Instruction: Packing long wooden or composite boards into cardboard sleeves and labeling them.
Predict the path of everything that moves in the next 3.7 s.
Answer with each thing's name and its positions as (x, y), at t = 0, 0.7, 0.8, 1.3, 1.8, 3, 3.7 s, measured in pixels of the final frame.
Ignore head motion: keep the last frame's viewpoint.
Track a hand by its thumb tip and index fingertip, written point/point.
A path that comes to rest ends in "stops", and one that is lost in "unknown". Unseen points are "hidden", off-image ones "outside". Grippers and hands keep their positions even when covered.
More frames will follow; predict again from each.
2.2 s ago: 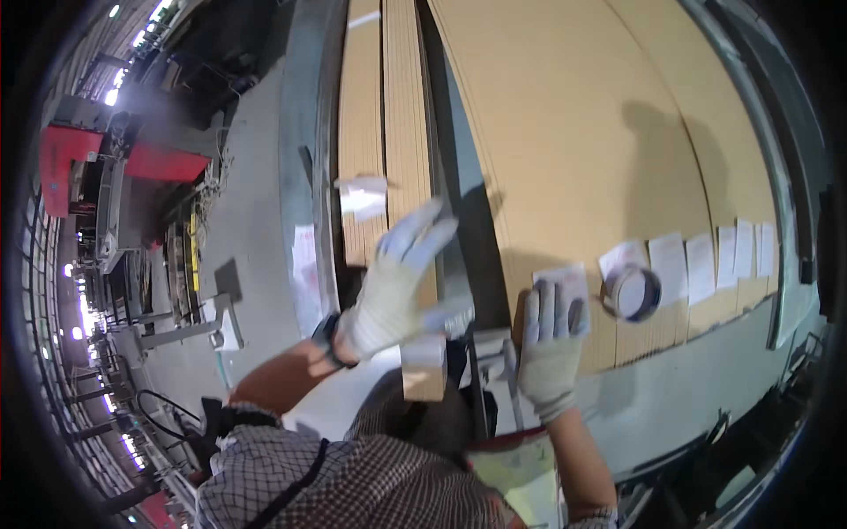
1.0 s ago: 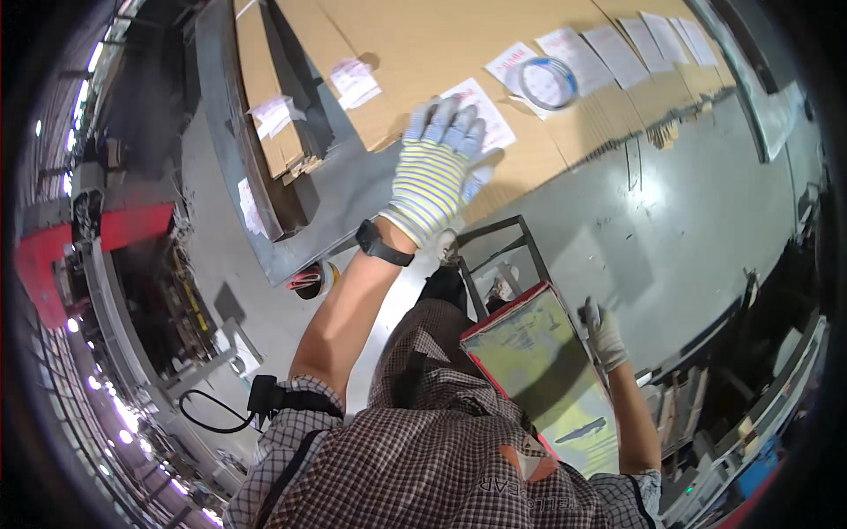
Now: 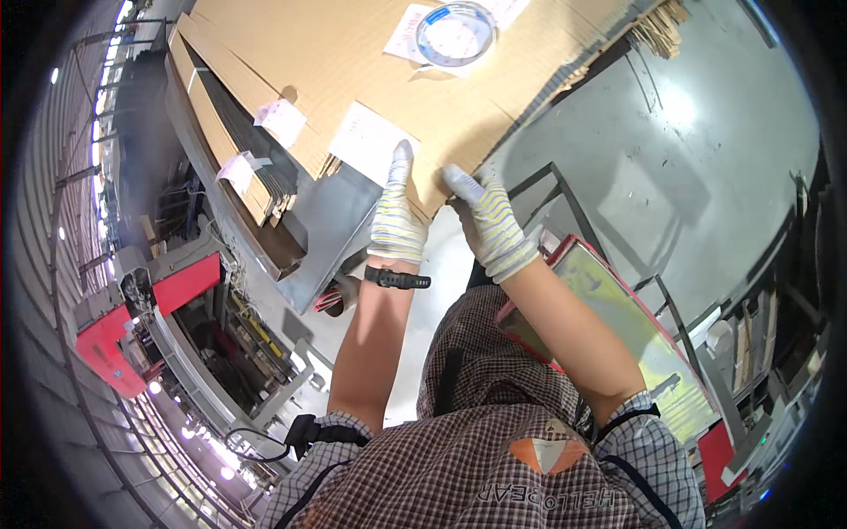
long bundle of cardboard sleeves: (324, 106) (358, 134) (356, 133) (432, 165) (404, 192) (465, 170) (468, 169)
white paper label with red print: (372, 143) (405, 179) (399, 172) (499, 237) (481, 250) (533, 231) (538, 228)
roll of tape with blue core: (454, 36) (454, 36) (454, 36) (454, 36) (479, 173) (513, 250) (583, 204)
left hand: (397, 146)/(421, 146) (434, 189)/(441, 177) (435, 183)/(438, 173) (521, 257)/(511, 233) (489, 323)/(451, 280) (523, 246)/(530, 227) (553, 280)/(526, 231)
right hand: (448, 169)/(445, 157) (485, 212)/(498, 188) (485, 208)/(498, 182) (558, 253)/(563, 192) (500, 218)/(486, 192) (526, 289)/(538, 251) (563, 211)/(563, 209)

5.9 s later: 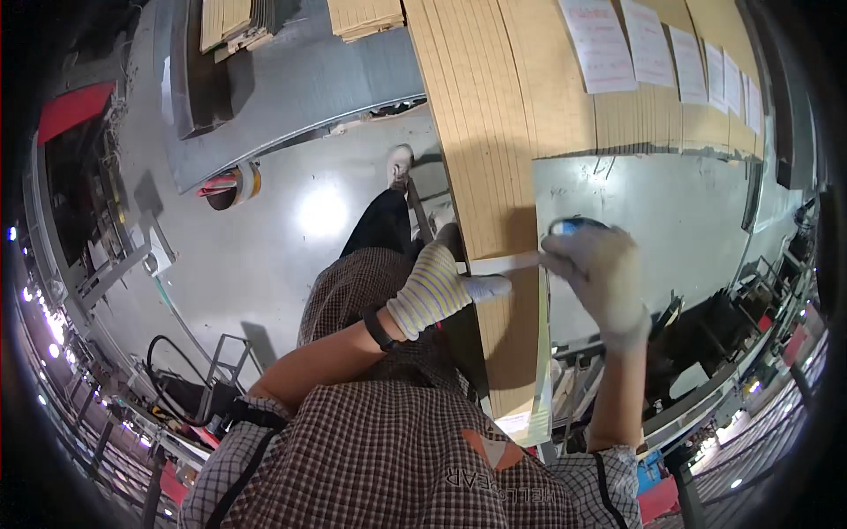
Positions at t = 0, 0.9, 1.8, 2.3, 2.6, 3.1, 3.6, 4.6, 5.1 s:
long bundle of cardboard sleeves: (492, 198) (508, 308) (508, 308) (508, 308) (505, 277) (502, 351) (509, 327) (355, 441) (327, 426)
roll of tape with blue core: (577, 238) (585, 221) (586, 319) (520, 318) (475, 317) (556, 263) hidden hidden hidden
left hand: (501, 278)/(484, 227) (489, 249)/(453, 201) (437, 351)/(426, 348) (496, 241)/(501, 212) (458, 314)/(467, 294) (495, 259)/(521, 234) (518, 386)/(530, 376) (346, 466)/(357, 404) (325, 442)/(354, 402)
right hand: (551, 259)/(550, 250) (559, 235)/(566, 217) (571, 340)/(589, 324) (555, 250)/(595, 223) (468, 306)/(543, 262) (548, 271)/(545, 262) (521, 477)/(536, 484) (348, 410)/(399, 394) (362, 418)/(405, 388)

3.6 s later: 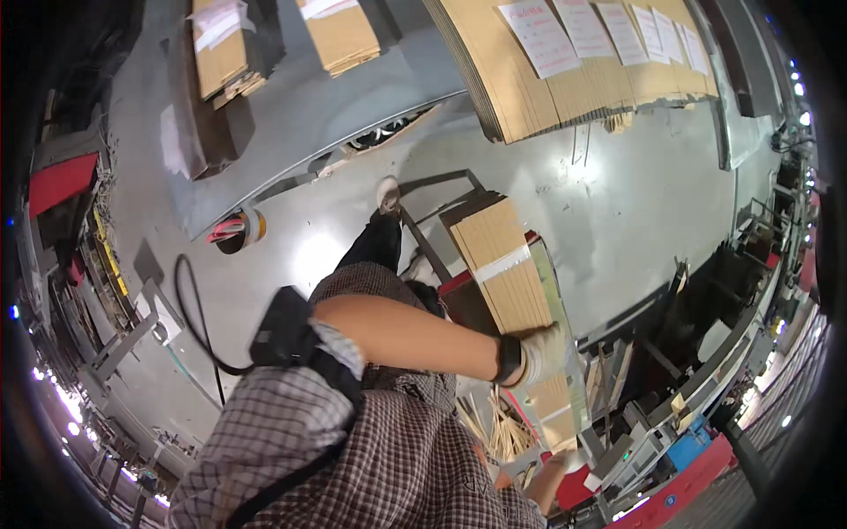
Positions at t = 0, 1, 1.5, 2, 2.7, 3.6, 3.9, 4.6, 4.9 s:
long bundle of cardboard sleeves: (519, 304) (406, 449) (376, 441) (357, 443) (404, 422) (487, 261) (302, 55) outside outside
white paper label with red print: hidden hidden hidden hidden (390, 422) (534, 487) (423, 330) (189, 28) (189, 28)
metal stand with green top and red edge: (545, 311) (545, 311) (545, 311) (545, 311) (545, 311) (545, 311) (545, 311) (519, 326) (524, 306)
left hand: (546, 359)/(554, 345) (403, 482)/(397, 410) (376, 460)/(394, 412) (389, 460)/(384, 433) (402, 416)/(421, 367) (503, 336)/(520, 330) outside outside (522, 83)/(528, 36)
right hand: (579, 456)/(596, 457) (390, 427)/(435, 394) (406, 432)/(439, 391) (380, 407)/(410, 371) (436, 413)/(461, 377) (506, 405)/(502, 382) (437, 329)/(435, 298) (563, 283)/(562, 280) (560, 279)/(559, 292)

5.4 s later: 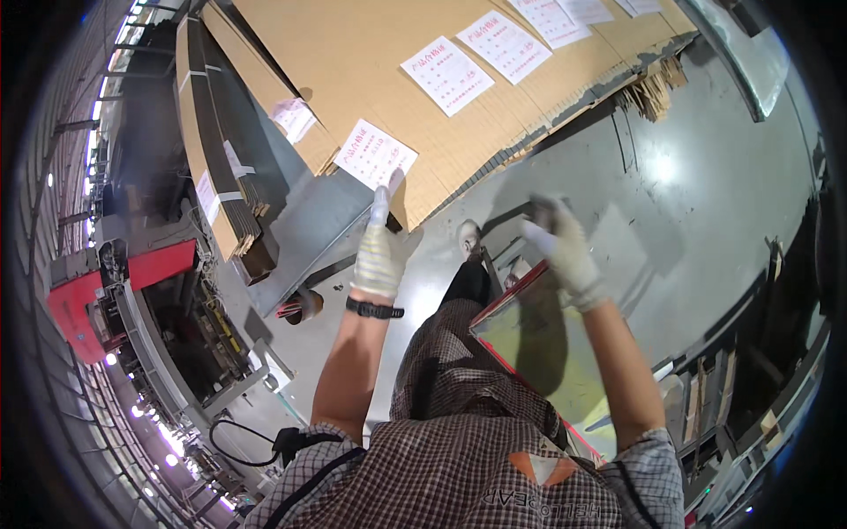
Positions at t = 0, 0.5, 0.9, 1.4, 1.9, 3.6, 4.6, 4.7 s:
long bundle of cardboard sleeves: (337, 106) (345, 116) (367, 141) (419, 194) (454, 197) (476, 223) (476, 215) (474, 222)
white paper label with red print: (375, 156) (379, 159) (410, 199) (476, 260) (492, 253) (535, 431) (526, 413) (525, 412)
roll of tape with blue core: hidden hidden hidden (569, 264) (559, 221) (527, 224) (469, 271) (427, 311)
left hand: (381, 192)/(392, 180) (390, 161)/(406, 163) (422, 206)/(441, 202) (478, 287)/(471, 265) (466, 314)/(466, 314) (486, 255)/(471, 236) (479, 268)/(487, 255) (432, 300)/(443, 300)
right hand: (520, 228)/(531, 205) (443, 200)/(443, 195) (473, 235)/(473, 218) (537, 314)/(548, 282) (550, 263)/(556, 248) (497, 239)/(539, 235) (489, 282)/(519, 218) (473, 305)/(508, 236)

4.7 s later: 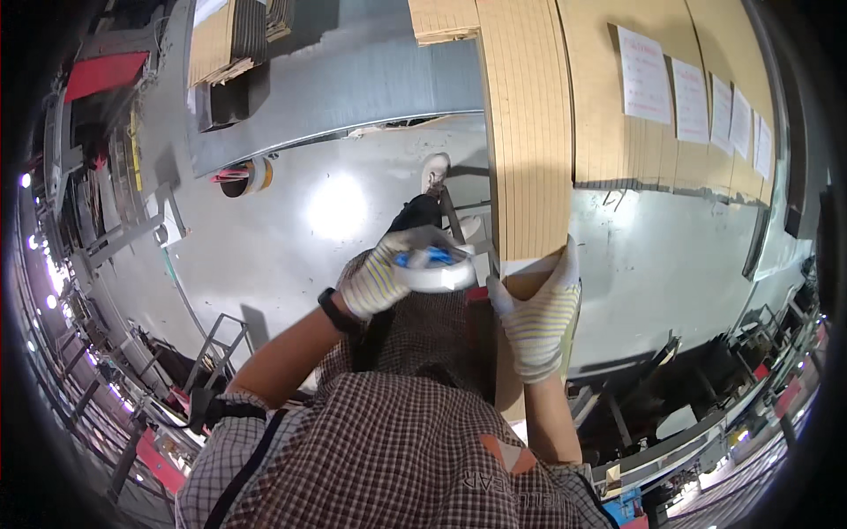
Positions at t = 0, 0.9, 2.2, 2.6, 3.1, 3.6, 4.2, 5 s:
long bundle of cardboard sleeves: (529, 198) (526, 199) (533, 311) (530, 299) (516, 361) (516, 341) (451, 429) (335, 453)
white paper label with red print: (523, 420) (531, 418) hidden hidden hidden hidden outside hidden
roll of tape with blue core: (433, 267) (577, 234) (585, 254) (497, 322) (583, 289) hidden hidden hidden
left hand: (447, 258)/(454, 261) (517, 217)/(504, 180) (530, 260)/(533, 229) (494, 310)/(497, 297) (519, 258)/(527, 250) (518, 384)/(530, 373) (392, 354)/(443, 357) (325, 462)/(343, 437)
right hand: (490, 284)/(566, 240) (557, 234)/(559, 231) (525, 307)/(592, 269) (502, 298)/(563, 279) (537, 303)/(542, 297) (574, 456)/(587, 452) outside (333, 437)/(376, 414)

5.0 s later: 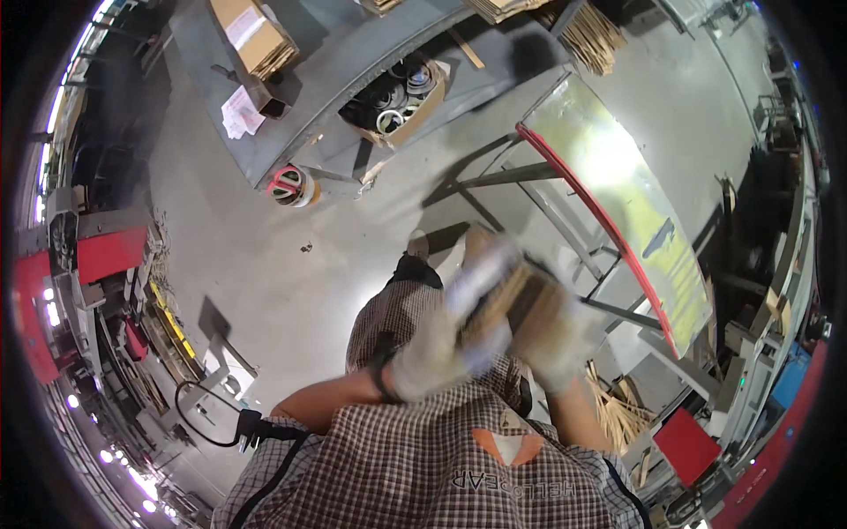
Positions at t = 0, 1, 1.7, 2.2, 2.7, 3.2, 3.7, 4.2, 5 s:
long bundle of cardboard sleeves: (513, 307) (484, 307) (494, 311) (509, 294) (514, 330) (498, 300) (509, 275) (518, 282) (553, 232)
white paper label with red print: hidden hidden hidden (525, 257) (525, 252) (526, 247) (526, 241) (546, 261) hidden
roll of tape with blue core: hidden hidden (530, 260) (538, 250) (538, 255) (537, 259) (541, 239) hidden hidden
left hand: (508, 325)/(505, 243) (473, 299)/(485, 290) (489, 339)/(501, 259) (510, 356)/(518, 254) (507, 335)/(506, 255) (490, 289)/(505, 270) (511, 295)/(495, 225) (499, 294)/(504, 248) (621, 313)/(638, 286)
right hand: (500, 316)/(527, 256) (469, 339)/(490, 276) (489, 304)/(507, 253) (504, 284)/(511, 247) (509, 279)/(497, 261) (487, 292)/(496, 260) (495, 282)/(515, 239) (514, 276)/(509, 257) (693, 334)/(710, 329)

